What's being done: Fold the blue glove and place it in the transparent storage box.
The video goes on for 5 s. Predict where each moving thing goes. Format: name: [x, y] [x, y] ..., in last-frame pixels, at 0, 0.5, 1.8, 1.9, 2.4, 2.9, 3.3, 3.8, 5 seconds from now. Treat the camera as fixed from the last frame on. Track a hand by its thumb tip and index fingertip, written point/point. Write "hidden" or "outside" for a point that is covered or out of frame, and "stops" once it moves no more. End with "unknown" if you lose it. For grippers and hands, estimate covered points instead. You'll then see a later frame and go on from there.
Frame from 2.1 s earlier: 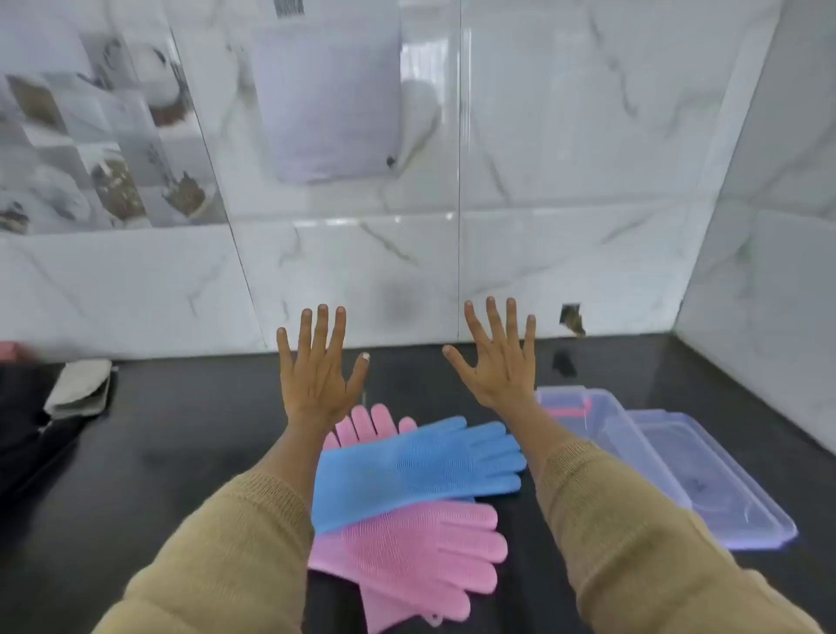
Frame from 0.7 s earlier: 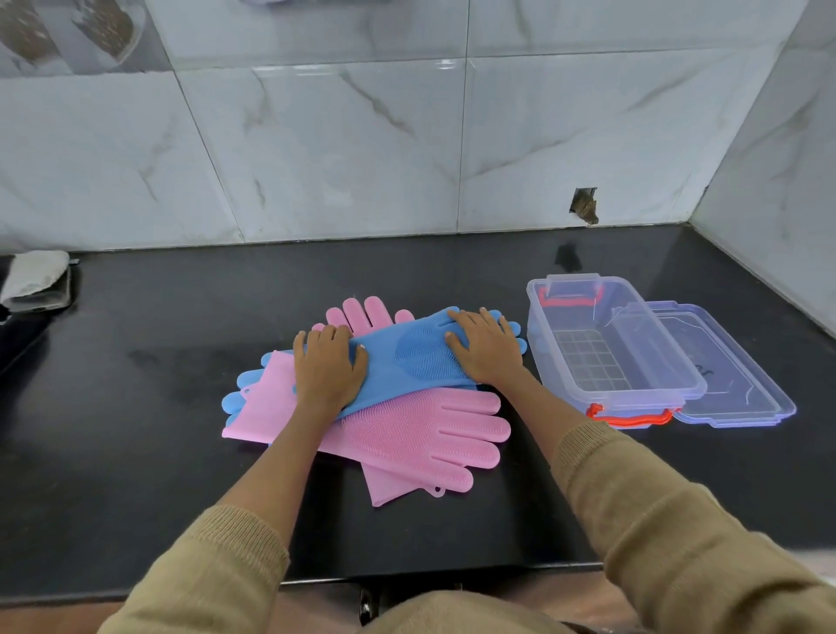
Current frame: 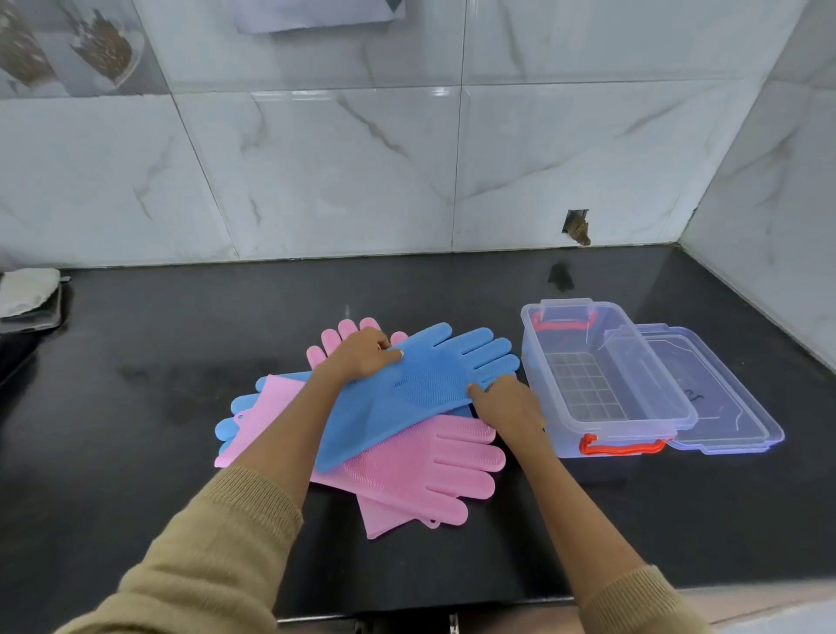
blue silicone glove: [405, 392] [409, 418] [417, 414] [419, 417] [376, 408] [127, 456] [160, 434] [358, 417] [491, 421]
blue silicone glove: [255, 399] [255, 399] [318, 384] [313, 384] [297, 374] [42, 422] [91, 424] stops
pink silicone glove: [385, 464] [385, 464] [349, 419] [344, 415] [302, 405] [26, 473] [35, 499] [35, 499] [54, 503]
pink silicone glove: [342, 342] [342, 342] [349, 349] [347, 347] [318, 346] [104, 384] [111, 388] stops
left hand: [400, 352]/[388, 361] [386, 379]/[376, 398] [338, 409]/[309, 405] [353, 416]/[308, 397] [310, 421]/[275, 394] [46, 469]/outside [130, 431]/[119, 439] [315, 413]/[303, 422] [178, 455]/[188, 471]
right hand: [473, 381]/[483, 392] [447, 382]/[456, 388] [430, 391]/[451, 388] [433, 389]/[447, 388] [394, 373]/[391, 361] [145, 429]/[157, 399] [216, 409]/[215, 417] [392, 384]/[396, 390] [340, 391]/[341, 385]

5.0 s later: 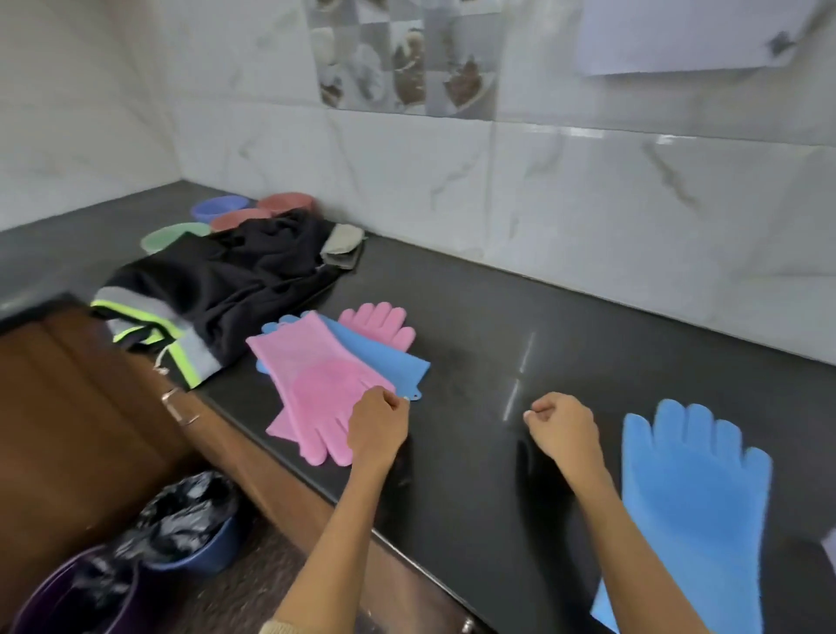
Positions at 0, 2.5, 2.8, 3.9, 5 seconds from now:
blue silicone glove: [363, 353] [512, 468] [509, 478] [544, 461] [559, 463]
pink silicone glove: [320, 386] [369, 384] stops
left hand: [399, 398]/[400, 413] [498, 458]/[516, 448] [493, 465]/[513, 450] [511, 406]/[508, 406] [560, 446]/[560, 445]
right hand: [532, 415]/[533, 410] [604, 453]/[593, 473] [553, 418]/[525, 440] [639, 458]/[639, 450] [777, 538]/[772, 533]

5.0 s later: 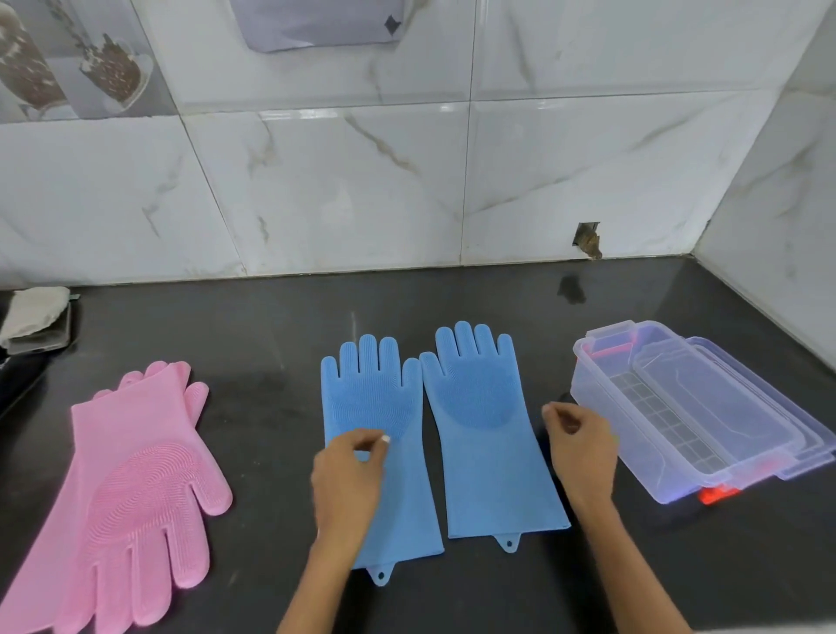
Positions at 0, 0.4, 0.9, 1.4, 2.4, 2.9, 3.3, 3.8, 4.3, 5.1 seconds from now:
blue silicone glove: [486, 435] [496, 445] [508, 438] [395, 422] [379, 449] [426, 459] [437, 461] [432, 461] [433, 464] [424, 440]
blue silicone glove: [385, 451] [385, 451] [385, 451] [385, 451] [385, 451] [385, 451] [385, 451] [385, 451] [433, 470] [422, 447]
left hand: [381, 432]/[382, 430] [442, 422]/[434, 429] [464, 399]/[471, 397] [352, 391]/[366, 352] [331, 427]/[333, 433] [382, 433]/[381, 444] [382, 439]/[384, 441] [379, 436]/[383, 444] [371, 466]/[393, 440] [382, 462]/[386, 450]
right hand: [545, 409]/[543, 407] [526, 421]/[530, 421] [512, 398]/[505, 392] [426, 382]/[415, 359] [425, 416]/[433, 440] [471, 424]/[483, 447] [477, 419]/[485, 432] [470, 424]/[480, 433] [495, 454]/[460, 432] [494, 438]/[475, 441]

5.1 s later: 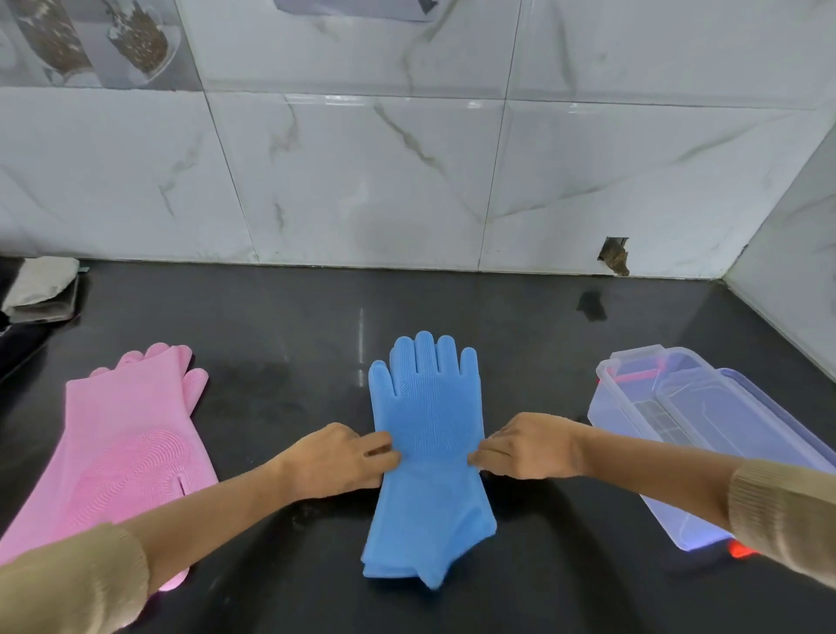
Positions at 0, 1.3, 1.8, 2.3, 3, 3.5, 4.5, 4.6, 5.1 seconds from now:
blue silicone glove: [431, 457] [423, 386] [422, 384] [419, 406] [614, 351] [724, 406] [605, 402] [593, 400] [585, 405]
blue silicone glove: [428, 464] [423, 389] [422, 386] [419, 410] [616, 357] [727, 413] [606, 406] [594, 403] [582, 405]
left hand: [382, 472]/[387, 460] [387, 385]/[374, 382] [392, 378]/[384, 360] [383, 389]/[371, 372] [566, 326]/[547, 295] [679, 380]/[647, 350] [606, 424]/[592, 356] [600, 433]/[578, 367] [596, 468]/[569, 396]
right hand: [502, 458]/[482, 458] [459, 376]/[475, 364] [448, 368]/[463, 350] [452, 392]/[458, 368] [664, 341]/[669, 310] [771, 396]/[760, 365] [599, 417]/[629, 355] [590, 424]/[601, 360] [588, 466]/[576, 402]

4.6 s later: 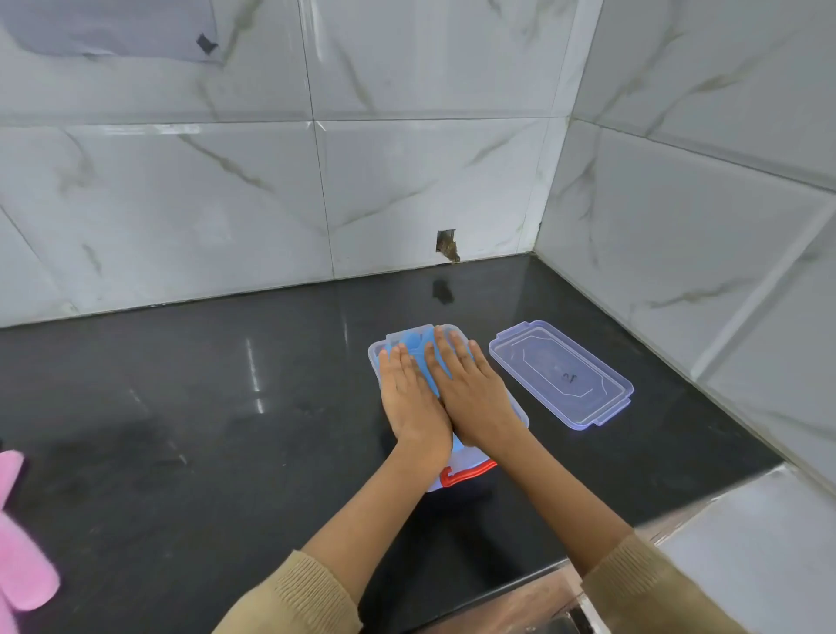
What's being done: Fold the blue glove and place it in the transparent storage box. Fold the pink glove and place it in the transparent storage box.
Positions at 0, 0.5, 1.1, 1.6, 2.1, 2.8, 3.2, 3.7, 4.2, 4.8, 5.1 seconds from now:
blue silicone glove: [426, 370] [429, 377] [505, 393] stops
blue silicone glove: [426, 373] [427, 377] [499, 393] stops
pink silicone glove: [16, 560] [16, 560] [16, 560] [16, 560] [16, 560] outside [179, 451] [278, 444] [304, 440] [357, 447] [373, 439]
transparent storage box with red handles: [447, 408] [447, 408] [449, 409] [504, 399] [511, 394] stops
left hand: [438, 396]/[412, 346] [445, 425]/[416, 373] [403, 375]/[395, 362] [460, 359]/[459, 357] [205, 411]/[161, 402] [21, 591]/outside [217, 494]/[205, 454] [153, 463]/[175, 431] [248, 451]/[255, 466] [297, 414]/[298, 428] [313, 406]/[318, 418]
right hand: [430, 391]/[428, 336] [442, 426]/[426, 376] [478, 365]/[477, 338] [531, 362]/[523, 347] [289, 381]/[282, 350] [61, 539]/[73, 543] [257, 452]/[274, 460] [297, 446]/[298, 454] [316, 400]/[323, 401] [391, 403]/[398, 417] [405, 393]/[410, 401]

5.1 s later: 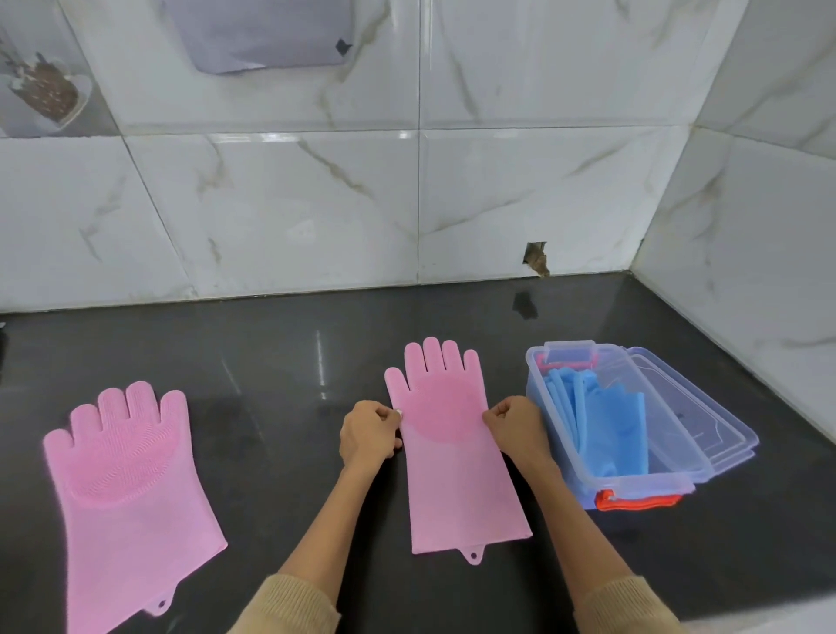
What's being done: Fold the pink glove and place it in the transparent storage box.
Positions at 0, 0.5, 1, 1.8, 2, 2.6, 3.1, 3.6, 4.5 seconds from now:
pink silicone glove: [453, 451] [456, 446] [456, 446] [456, 446] [456, 446] [450, 449] [457, 443] [347, 422] [329, 461]
pink silicone glove: [131, 510] [131, 510] [136, 505] [323, 474] [331, 473] stops
left hand: [397, 409]/[400, 422] [191, 455]/[207, 454] [74, 558]/[86, 560] [261, 500]/[273, 475] [272, 497]/[279, 473] [390, 436]/[389, 427] [437, 412]/[429, 384] [314, 394]/[320, 361] [273, 460]/[278, 461]
right hand: [488, 408]/[492, 417] [351, 432]/[351, 439] [195, 475]/[205, 490] [372, 468]/[380, 472] [382, 465]/[387, 468] [486, 411]/[503, 402] [466, 404]/[462, 386] [380, 382]/[375, 358] [366, 455]/[375, 463]

